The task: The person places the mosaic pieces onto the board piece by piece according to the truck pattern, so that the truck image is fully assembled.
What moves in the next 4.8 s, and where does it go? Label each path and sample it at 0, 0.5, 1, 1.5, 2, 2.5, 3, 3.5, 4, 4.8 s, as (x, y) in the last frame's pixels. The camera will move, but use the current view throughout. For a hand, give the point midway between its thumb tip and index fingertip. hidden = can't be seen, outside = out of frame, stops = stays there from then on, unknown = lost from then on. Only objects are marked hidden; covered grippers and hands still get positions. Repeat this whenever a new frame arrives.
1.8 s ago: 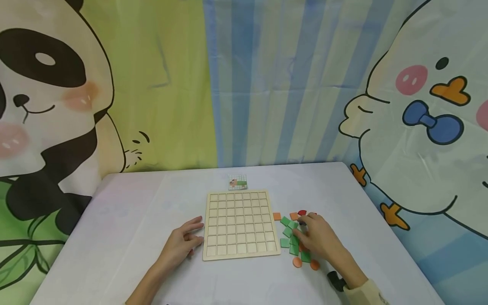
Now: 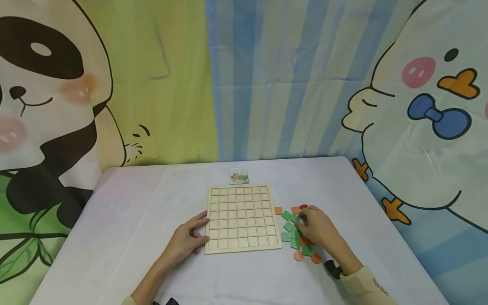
green square tile: (295, 219) (295, 218) (296, 217) (291, 215) (286, 214) (281, 212) (273, 211) (270, 212) stops
right hand: (296, 224) (297, 224) (298, 223) (292, 218) (286, 218) (282, 216) (274, 214) (270, 214) (269, 214) (276, 211)

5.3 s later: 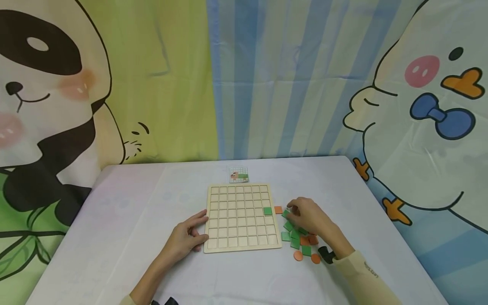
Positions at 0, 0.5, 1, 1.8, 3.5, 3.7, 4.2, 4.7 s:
green square tile: (286, 214) (287, 214) (287, 213) (288, 213) (275, 216) (271, 218) stops
right hand: (286, 214) (287, 219) (289, 218) (289, 217) (275, 219) (272, 221) stops

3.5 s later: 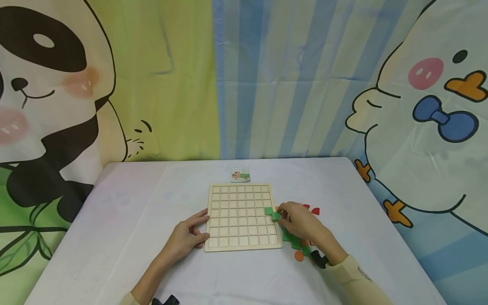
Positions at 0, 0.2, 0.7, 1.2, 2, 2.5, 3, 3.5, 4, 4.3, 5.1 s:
green square tile: (289, 227) (289, 227) (289, 227) (289, 227) (289, 227) (289, 227) (288, 227) (290, 225) (290, 225) (289, 224) (280, 217)
right hand: (276, 219) (273, 221) (270, 222) (271, 222) (277, 222) (284, 228) (286, 230) (288, 230) (290, 229) (289, 229) (281, 220)

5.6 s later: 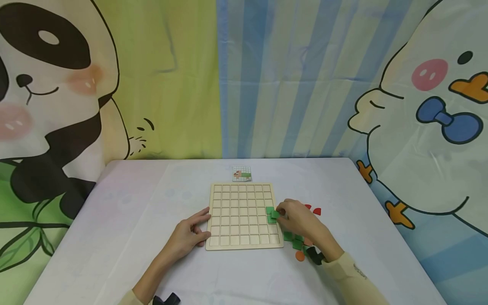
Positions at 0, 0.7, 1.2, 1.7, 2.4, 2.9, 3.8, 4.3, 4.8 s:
green square tile: (275, 214) (267, 211) (261, 210) stops
right hand: (276, 218) (267, 214) (261, 213) (260, 213) (270, 216) (283, 231) (288, 241) stops

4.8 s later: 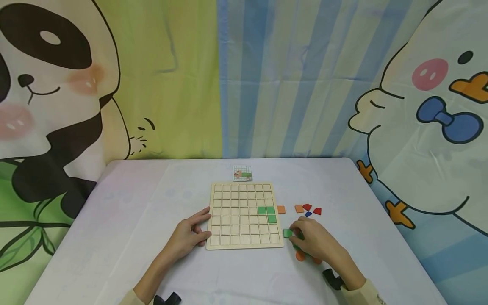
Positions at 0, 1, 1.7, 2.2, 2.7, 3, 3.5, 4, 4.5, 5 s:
green square tile: (287, 233) (278, 224) (271, 220) (266, 218) stops
right hand: (288, 238) (279, 229) (272, 225) (266, 222) (264, 221) (263, 222) (262, 223) (273, 219) (290, 222) (301, 230)

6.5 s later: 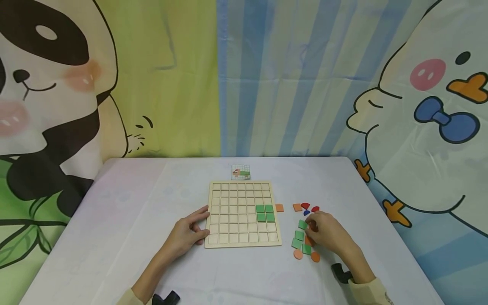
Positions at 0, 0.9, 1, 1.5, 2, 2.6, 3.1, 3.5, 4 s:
green square tile: (303, 225) (289, 219) (286, 218) (279, 215) (270, 212) (261, 211) (255, 209) stops
right hand: (303, 230) (291, 222) (289, 221) (281, 219) (272, 215) (261, 213) (256, 211) (253, 211) (251, 211)

